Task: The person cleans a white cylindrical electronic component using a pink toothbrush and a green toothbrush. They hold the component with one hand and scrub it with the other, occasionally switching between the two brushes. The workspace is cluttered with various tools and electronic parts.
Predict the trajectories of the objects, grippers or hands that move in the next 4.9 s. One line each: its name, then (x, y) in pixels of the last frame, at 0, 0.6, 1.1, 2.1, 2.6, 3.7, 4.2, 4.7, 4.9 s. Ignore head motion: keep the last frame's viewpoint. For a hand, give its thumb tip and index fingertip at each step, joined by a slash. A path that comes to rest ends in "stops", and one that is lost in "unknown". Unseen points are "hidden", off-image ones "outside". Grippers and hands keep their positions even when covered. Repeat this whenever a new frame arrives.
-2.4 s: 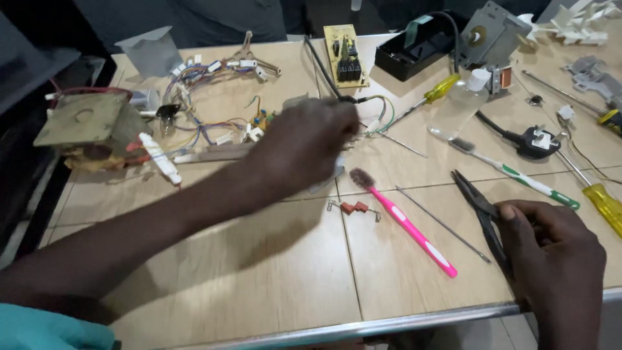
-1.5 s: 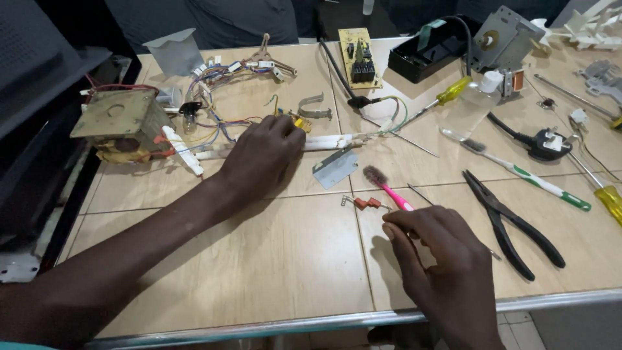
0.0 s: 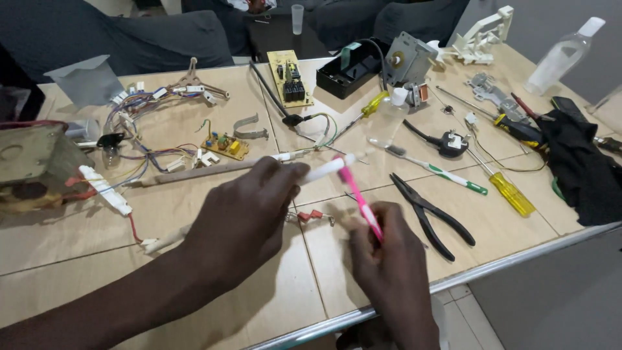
pink toothbrush: (367, 212) (376, 237) (365, 253) (351, 252) (347, 243) (359, 235) (356, 223) (374, 250) (374, 250)
white cylindrical tube component: (251, 202) (275, 217) (283, 264) (287, 245) (286, 234) (284, 244) (283, 248) stops
left hand: (288, 199)/(304, 171) (292, 207)/(310, 192) (312, 253)/(318, 243) (310, 237)/(315, 243) (313, 225)/(313, 237) (310, 241)/(304, 239) (310, 242)/(298, 244) stops
right hand: (351, 220)/(364, 220) (362, 255)/(368, 233) (373, 269)/(364, 243) (375, 293)/(349, 247) (354, 270)/(344, 242) (362, 253)/(364, 234) (359, 245)/(354, 223) (410, 289)/(374, 246) (393, 274)/(375, 245)

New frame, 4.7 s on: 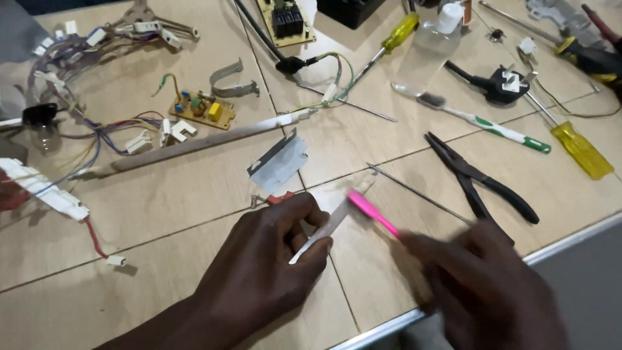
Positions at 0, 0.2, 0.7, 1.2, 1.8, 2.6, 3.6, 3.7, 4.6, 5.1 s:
pink toothbrush: (406, 243) (410, 248) (415, 245) (393, 236) (386, 219) (380, 228) (428, 242) (418, 245) (385, 237) (379, 226)
white cylindrical tube component: (291, 262) (290, 264) (291, 262) (289, 260) (287, 258) (281, 265) (279, 244) (280, 245) (277, 232) (274, 234)
left hand: (325, 245)/(315, 246) (327, 247)/(313, 248) (330, 241)/(317, 249) (327, 236)/(312, 249) (326, 231)/(314, 246) (327, 224)/(314, 247) (321, 239)/(305, 234) (323, 238)/(305, 234) (313, 227)/(323, 198) (318, 226)/(321, 211)
right hand: (448, 284)/(404, 234) (431, 270)/(407, 236) (460, 270)/(414, 226) (402, 266)/(393, 226) (379, 233)/(378, 208) (381, 243)/(377, 220) (439, 249)/(432, 229) (420, 251)/(421, 230) (383, 254)/(383, 227) (374, 245)/(376, 216)

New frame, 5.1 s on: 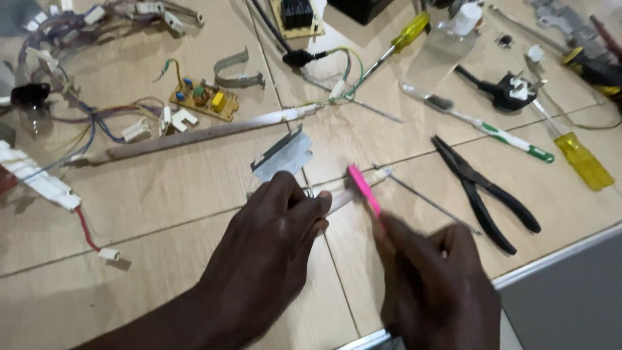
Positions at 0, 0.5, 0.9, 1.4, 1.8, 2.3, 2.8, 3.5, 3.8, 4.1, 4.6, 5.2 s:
pink toothbrush: (385, 227) (387, 236) (389, 230) (391, 223) (432, 259) (390, 228) (400, 231) (389, 215) (390, 220) (389, 214) (386, 226) (467, 219)
white cylindrical tube component: (278, 230) (279, 229) (278, 227) (283, 234) (285, 232) (281, 232) (279, 232) (274, 230) (267, 237) (272, 232) stops
left hand: (323, 224)/(326, 208) (323, 221)/(324, 213) (323, 219)/(320, 214) (321, 221)/(321, 232) (321, 216)/(329, 210) (320, 217)/(315, 227) (316, 216)/(311, 223) (282, 224)/(313, 202) (297, 212)/(306, 216) (292, 214)/(305, 216) (294, 216)/(306, 218) (302, 206)/(309, 209)
right hand: (379, 245)/(382, 216) (383, 253)/(385, 225) (384, 249)/(391, 221) (415, 273)/(387, 214) (451, 289)/(421, 227) (382, 241)/(386, 219) (398, 259)/(395, 220) (389, 236)/(387, 208) (389, 244)/(393, 210) (400, 240)/(392, 201) (389, 229)/(377, 218) (466, 246)/(472, 201)

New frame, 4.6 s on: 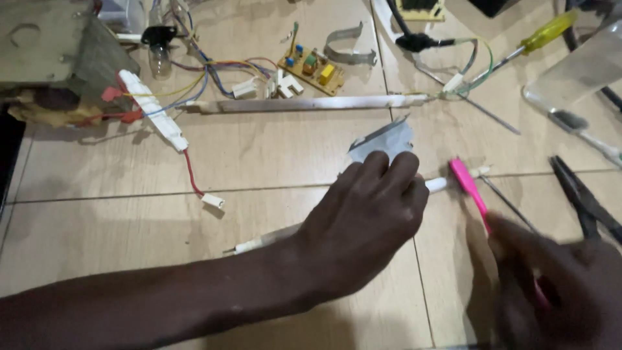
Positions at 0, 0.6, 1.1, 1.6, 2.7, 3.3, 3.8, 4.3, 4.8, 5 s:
pink toothbrush: (492, 231) (584, 246) (489, 222) (464, 237) (463, 233) (488, 210) (496, 239) (477, 215) (488, 218) (471, 223)
left hand: (385, 198)/(400, 202) (399, 190)/(409, 194) (372, 198)/(406, 195) (367, 203)/(414, 192) (358, 199)/(402, 192) (409, 197)/(402, 203) (388, 195)/(396, 205) (415, 200)/(405, 206) (408, 198)/(399, 203) (408, 195)/(409, 199)
right hand: (493, 235)/(483, 220) (579, 275)/(593, 228) (495, 260)/(486, 217) (467, 268)/(472, 224) (468, 269)/(466, 216) (502, 249)/(489, 199) (526, 307)/(503, 224) (503, 281)/(477, 199) (506, 268)/(491, 203) (483, 262)/(474, 207)

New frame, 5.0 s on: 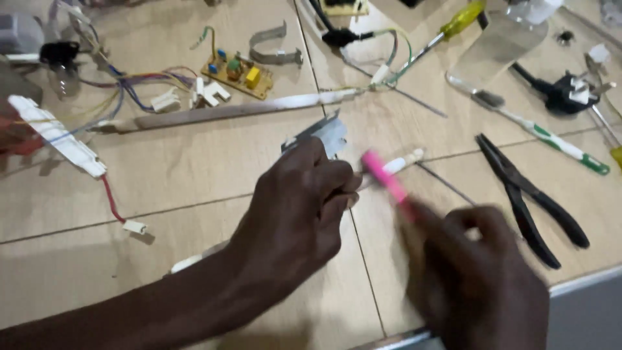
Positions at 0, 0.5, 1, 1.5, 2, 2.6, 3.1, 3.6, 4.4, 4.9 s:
pink toothbrush: (412, 212) (420, 211) (421, 231) (440, 234) (417, 197) (453, 255) (429, 240) (418, 201) (397, 213) (394, 220)
left hand: (346, 193)/(347, 197) (335, 201)/(349, 198) (334, 203)/(350, 204) (336, 200)/(350, 204) (345, 192)/(346, 198) (348, 194)/(346, 207) (344, 194)/(345, 206) (353, 191)/(348, 196) (300, 208)/(352, 172) (310, 202)/(344, 167)
right hand: (426, 248)/(412, 196) (414, 246)/(423, 197) (439, 261)/(421, 189) (464, 293)/(444, 214) (415, 218)/(419, 192) (464, 278)/(456, 240) (430, 265)/(431, 226) (417, 219)/(420, 189) (397, 239)/(396, 206) (389, 241)/(397, 213)

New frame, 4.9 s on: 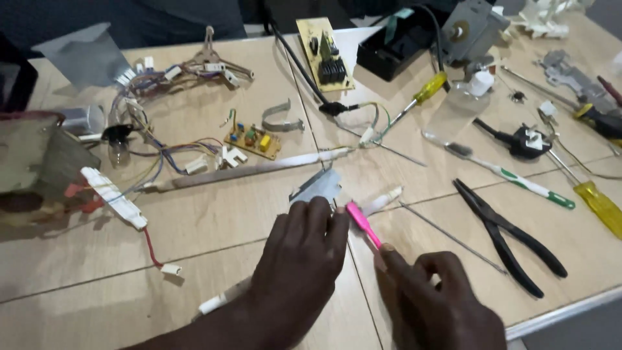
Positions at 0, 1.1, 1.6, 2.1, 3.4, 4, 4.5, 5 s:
pink toothbrush: (386, 257) (391, 253) (384, 255) (478, 236) (444, 222) stops
small clear bottle with white cap: (460, 107) (460, 107) (460, 107) (460, 107) (460, 107) (474, 108) (471, 184) (436, 192)
left hand: (312, 244)/(339, 213) (331, 232)/(343, 218) (326, 238)/(340, 221) (347, 230)/(335, 224) (321, 234)/(330, 236) (326, 234)/(333, 227) (322, 237)/(334, 229) (347, 231)/(352, 184)
right hand: (383, 276)/(387, 250) (385, 270)/(388, 247) (384, 276)/(382, 249) (486, 244)/(484, 228) (508, 173)/(495, 162) (465, 114)/(501, 134) (458, 205)/(444, 156) (429, 215)/(407, 168)

